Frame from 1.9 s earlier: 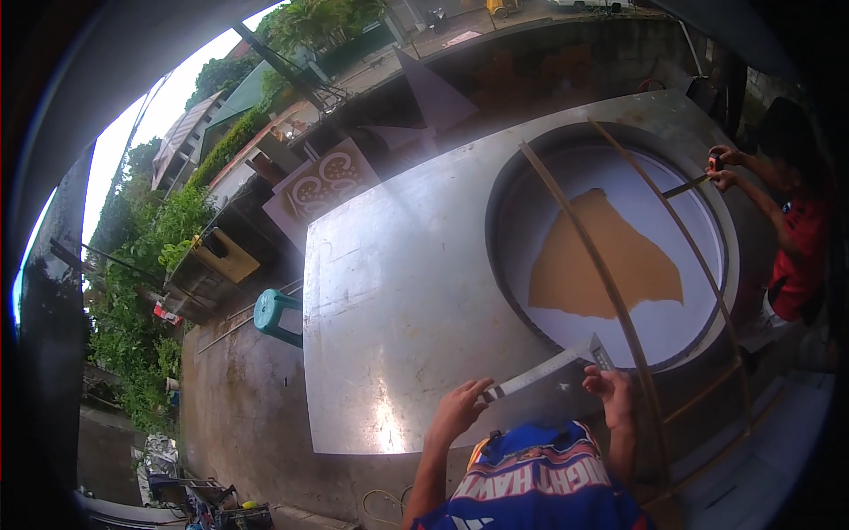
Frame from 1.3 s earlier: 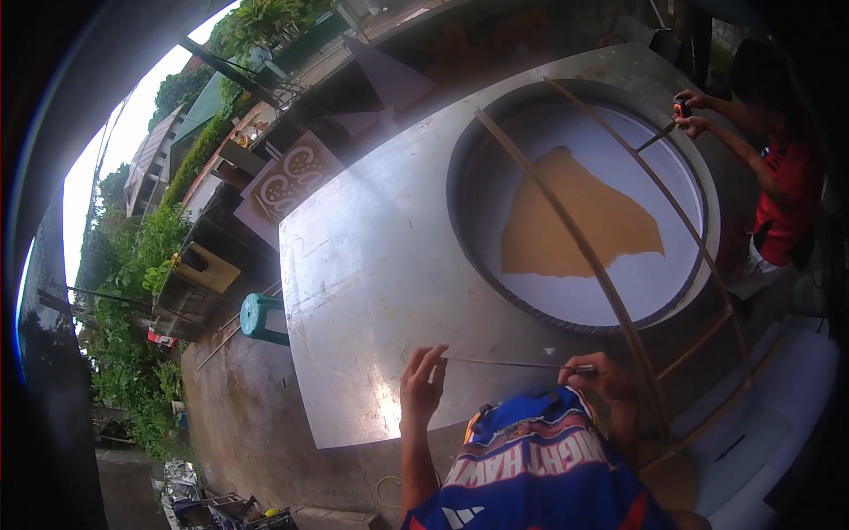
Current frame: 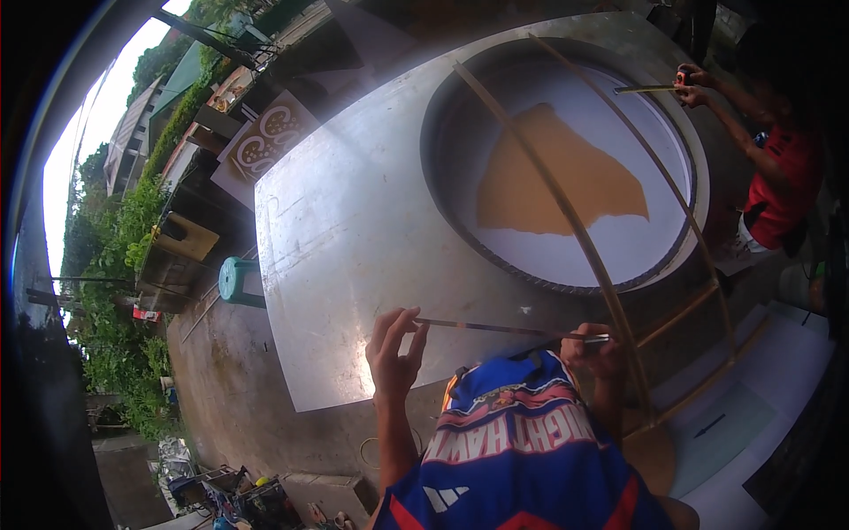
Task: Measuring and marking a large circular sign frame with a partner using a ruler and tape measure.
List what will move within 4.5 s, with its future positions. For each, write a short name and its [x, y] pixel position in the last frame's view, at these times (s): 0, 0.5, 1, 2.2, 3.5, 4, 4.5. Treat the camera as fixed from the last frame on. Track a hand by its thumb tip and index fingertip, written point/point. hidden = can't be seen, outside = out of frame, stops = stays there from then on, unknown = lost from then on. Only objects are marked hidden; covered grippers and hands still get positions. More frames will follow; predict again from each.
steel L-shaped square ruler: [504, 329] [572, 316] [615, 329] [484, 309] [463, 319] [467, 315] [467, 294]
left hand: [423, 324]/[415, 307] [435, 318]/[404, 283] [442, 300]/[421, 273] [452, 310]/[455, 331] [450, 333]/[450, 318] [450, 331]/[448, 319] [461, 330]/[456, 317]
right hand: [613, 343]/[578, 333] [587, 361]/[570, 352] [608, 346]/[572, 347] [469, 366]/[477, 337] [581, 311]/[609, 290] [582, 310]/[608, 291] [570, 307]/[595, 290]

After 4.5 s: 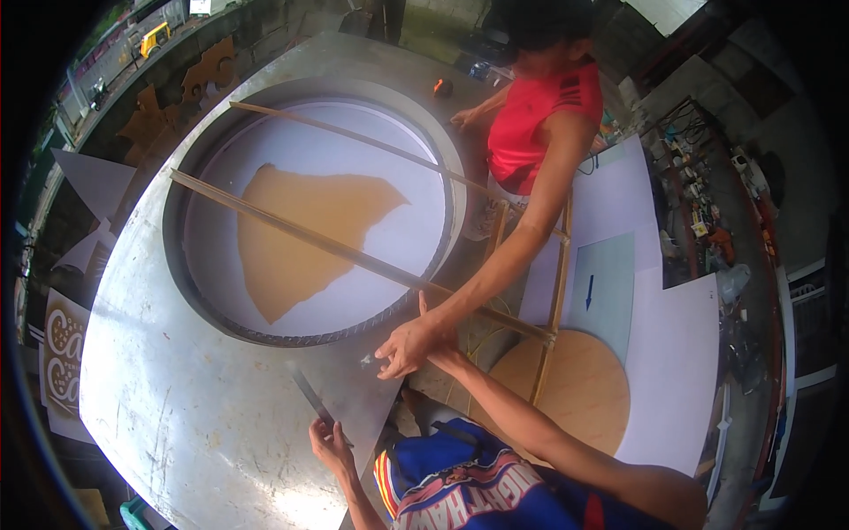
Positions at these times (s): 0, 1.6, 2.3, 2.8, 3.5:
steel L-shaped square ruler: [316, 401] [404, 148] stops
left hand: [338, 426]/[322, 420] [315, 385]/[304, 379] [314, 393]/[304, 392] [312, 383]/[292, 385] [314, 386]/[292, 390]
right hand: [402, 329]/[411, 298] [417, 333]/[426, 291] [410, 348]/[423, 325] [431, 339]/[446, 336] [436, 341]/[452, 334]

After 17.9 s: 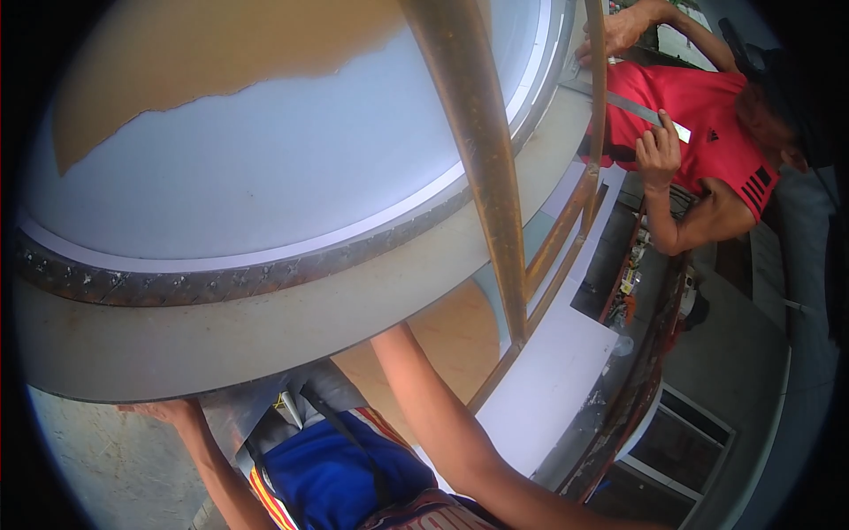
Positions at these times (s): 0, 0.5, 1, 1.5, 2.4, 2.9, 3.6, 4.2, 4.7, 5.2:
left hand: [156, 357]/[119, 353] [156, 359]/[119, 351] [150, 341]/[112, 338] [146, 362]/[113, 356] [139, 360]/[105, 355] unknown

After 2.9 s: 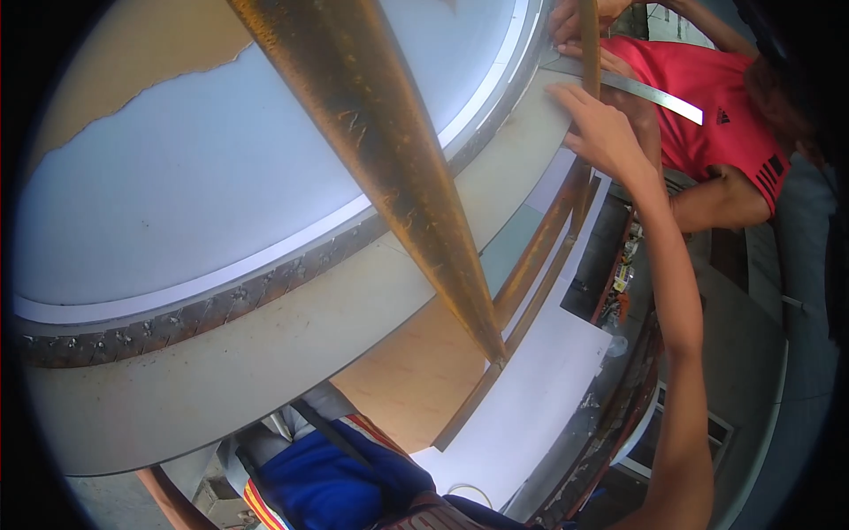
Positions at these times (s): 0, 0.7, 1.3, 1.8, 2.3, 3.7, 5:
right hand: [575, 130]/[559, 86] [595, 107]/[596, 60] [597, 104]/[595, 71] [606, 104]/[603, 77] [604, 98]/[612, 76] [590, 103]/[591, 66] [590, 108]/[597, 79]

